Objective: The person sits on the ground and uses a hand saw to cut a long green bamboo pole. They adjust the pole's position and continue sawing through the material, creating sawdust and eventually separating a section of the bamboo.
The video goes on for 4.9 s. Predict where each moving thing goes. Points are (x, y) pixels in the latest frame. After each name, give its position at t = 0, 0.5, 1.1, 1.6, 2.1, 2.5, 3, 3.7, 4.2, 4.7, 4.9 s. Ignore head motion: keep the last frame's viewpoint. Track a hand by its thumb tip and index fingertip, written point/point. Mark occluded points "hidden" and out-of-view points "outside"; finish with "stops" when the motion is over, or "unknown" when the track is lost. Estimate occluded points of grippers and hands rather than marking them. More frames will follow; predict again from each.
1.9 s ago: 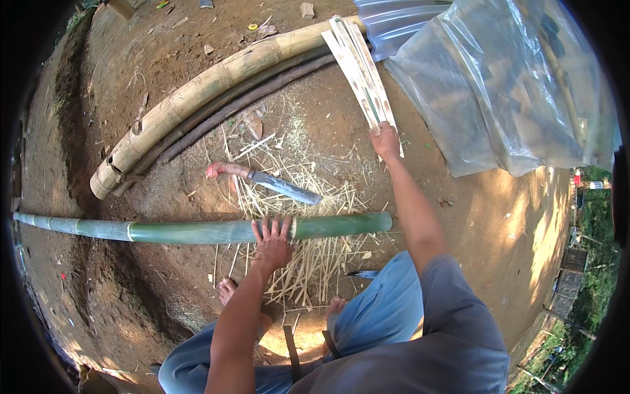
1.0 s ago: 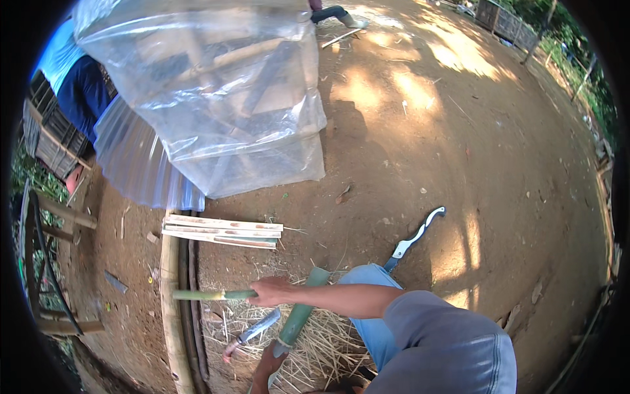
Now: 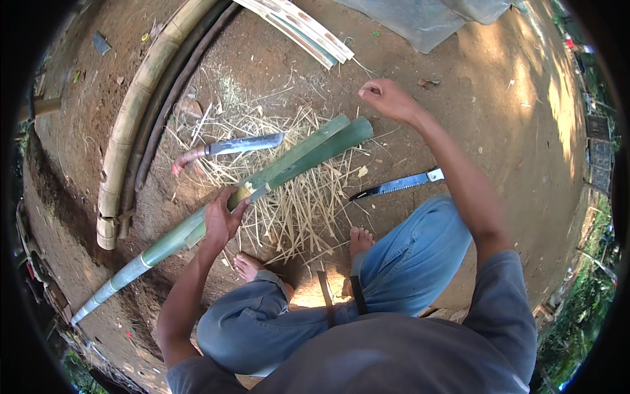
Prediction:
long green bamboo pole: (192, 229) (192, 229) (192, 229) (192, 229) (192, 229) (192, 229) (174, 245) (183, 241) (214, 214) (227, 219) (222, 217)
green bamboo strip: (262, 181) (289, 164) (288, 163) (287, 165) (277, 164) (279, 166) (289, 161) (279, 166) (269, 165) stops
left hand: (247, 201)/(236, 190) (284, 180)/(277, 168) (280, 178)/(271, 164) (271, 182)/(266, 166) (267, 181)/(260, 165) (224, 202)/(213, 189) (209, 210)/(200, 201) (203, 214)/(197, 204) (209, 217)/(194, 207) (218, 222)/(199, 220) (218, 222)/(202, 213)
right hand: (358, 92)/(361, 95) (375, 118)/(378, 113) (370, 119)/(370, 117) (366, 124)/(364, 126) (356, 116)/(355, 121) (369, 115)/(367, 114) (380, 114)/(379, 112) (368, 119)/(367, 121) (356, 118)/(356, 120) stops

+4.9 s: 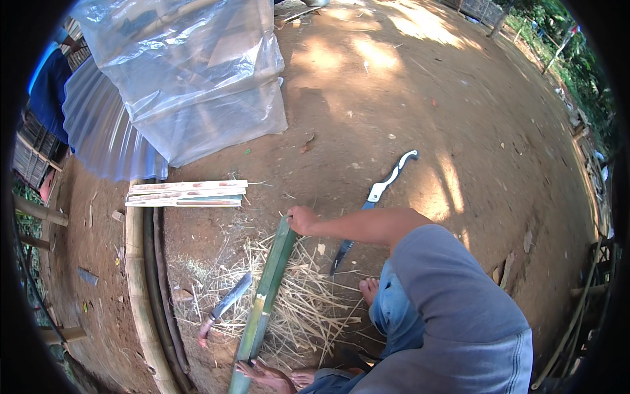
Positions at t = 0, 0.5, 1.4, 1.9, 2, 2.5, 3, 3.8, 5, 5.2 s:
long green bamboo pole: (248, 353) (247, 360) (248, 358) (248, 355) (248, 357) (238, 372) (233, 373) (228, 380) outside outside
green bamboo strip: (261, 298) (263, 298) (259, 300) (263, 298) (264, 299) (268, 296) (270, 295) (276, 287) (283, 274) (282, 272)
right hand: (288, 220)/(291, 221) (291, 220)/(292, 220) (288, 220)/(289, 219) (289, 219)/(291, 220) (289, 218)/(290, 220) (293, 215)/(293, 214) (292, 214)/(292, 214) (297, 210)/(297, 207) (300, 200)/(303, 196) (301, 199)/(302, 196)

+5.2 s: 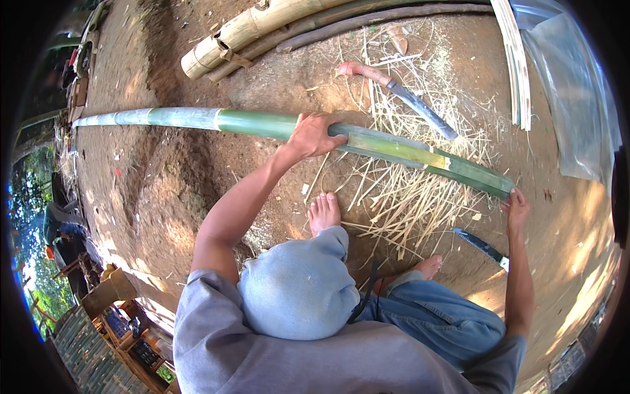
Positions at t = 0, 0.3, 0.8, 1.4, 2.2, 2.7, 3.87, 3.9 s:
long green bamboo pole: (279, 126) (274, 125) (272, 124) (294, 123) stops
machete with reddish handle: (404, 94) (404, 94) (404, 94) (402, 93) (346, 94) (372, 164) (342, 150) (343, 150)
left hand: (343, 140)/(340, 120) (345, 138)/(341, 123) (347, 141)/(340, 122) (368, 83)/(372, 67) (334, 155)/(315, 134) (325, 122)/(326, 110) (342, 138)/(337, 118) (342, 137)/(336, 118)
right hand: (513, 189)/(511, 186) (514, 190)/(512, 187) (514, 191)/(513, 189) (529, 193)/(525, 192) (338, 153)/(352, 125) (350, 195)/(353, 195) (327, 194)/(337, 197) (326, 194)/(336, 197)

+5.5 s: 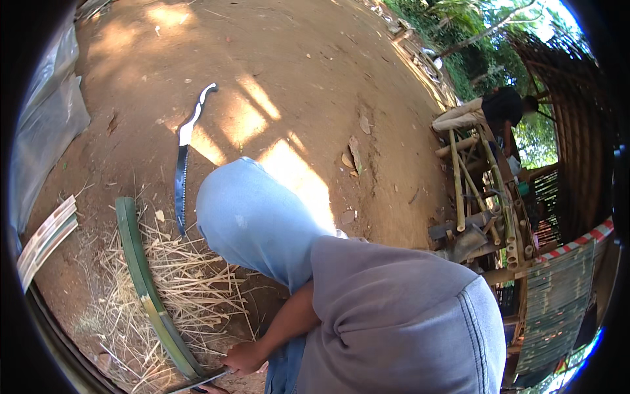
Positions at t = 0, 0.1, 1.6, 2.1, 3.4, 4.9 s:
long green bamboo pole: (153, 310) (148, 318) (151, 317) (156, 319) outside outside
machete with reddish handle: (207, 378) (205, 382) (202, 383) (203, 383) (206, 371) (201, 358)
left hand: (199, 384)/(186, 389) (198, 386)/(185, 391) (198, 388)/(186, 389) (193, 386)/(187, 393) (199, 376)/(189, 384) (198, 368)/(188, 379)
right hand: (235, 377)/(227, 367) (236, 377)/(229, 368) (240, 378)/(229, 368) (240, 378)/(230, 368) (243, 370)/(238, 355) (236, 355)/(235, 349)

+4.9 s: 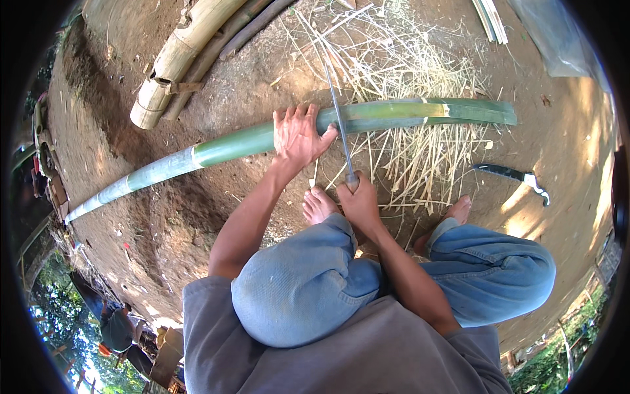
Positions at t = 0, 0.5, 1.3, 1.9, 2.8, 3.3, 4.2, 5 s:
long green bamboo pole: (266, 137) (264, 138) (259, 139) (258, 139) (259, 140) (261, 137) (307, 124) (244, 137)
green bamboo strip: (433, 109) (433, 109) (433, 109) (433, 109) (433, 109) (433, 109) (412, 29) (422, 25)
machete with reddish handle: (344, 138) (349, 147) (329, 146) (325, 135) (394, 100) (400, 33) stops
hand saw with white and black handle: (522, 176) (522, 176) (522, 176) (522, 176) (522, 176) (522, 176) (522, 176) (509, 173)
left hand: (332, 129)/(311, 105) (331, 123)/(312, 105) (324, 122)/(309, 105) (326, 122)/(308, 106) (315, 117)/(309, 105) (317, 118)/(305, 100) (294, 145)/(289, 109) (296, 139)/(287, 110)
right hand: (343, 185)/(349, 186) (349, 192)/(355, 188) (328, 192)/(342, 189) (324, 182)/(338, 182) (376, 136)/(382, 144) (404, 72)/(416, 46) (466, 49)/(464, 15) (520, 183)/(529, 164)

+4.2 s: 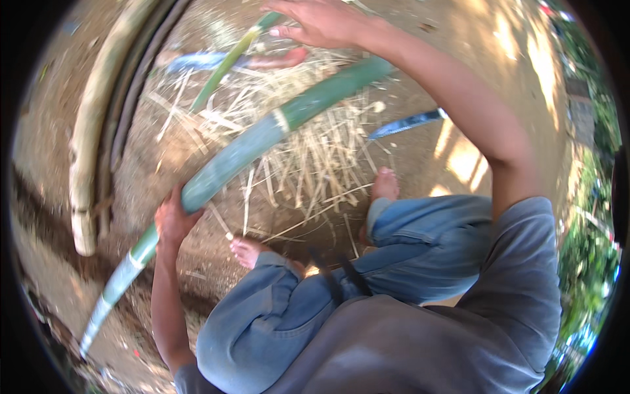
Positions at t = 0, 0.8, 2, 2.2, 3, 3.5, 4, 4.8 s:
long green bamboo pole: (202, 187) (161, 224) (81, 165) (83, 163) (83, 170) (82, 174) (76, 169) (80, 154)
green bamboo strip: (234, 54) (251, 40) stops
hand saw with white and black handle: (428, 117) (431, 117) (396, 46) outside (100, 109) (104, 147) (91, 162) (91, 167)
left hand: (201, 211)/(182, 183) (201, 204)/(182, 184) (96, 162)/(78, 142) (96, 166)/(79, 147) (97, 169)/(80, 150) (99, 168)/(83, 145) (85, 146)/(81, 133) (87, 121)/(89, 124)
right hand: (284, 39)/(270, 7) (446, 119)/(446, 96) (425, 91)/(424, 71) (362, 13)/(374, 1) (95, 147)/(113, 142) (112, 180)/(125, 151) (117, 188)/(116, 150) (114, 200)/(104, 159)

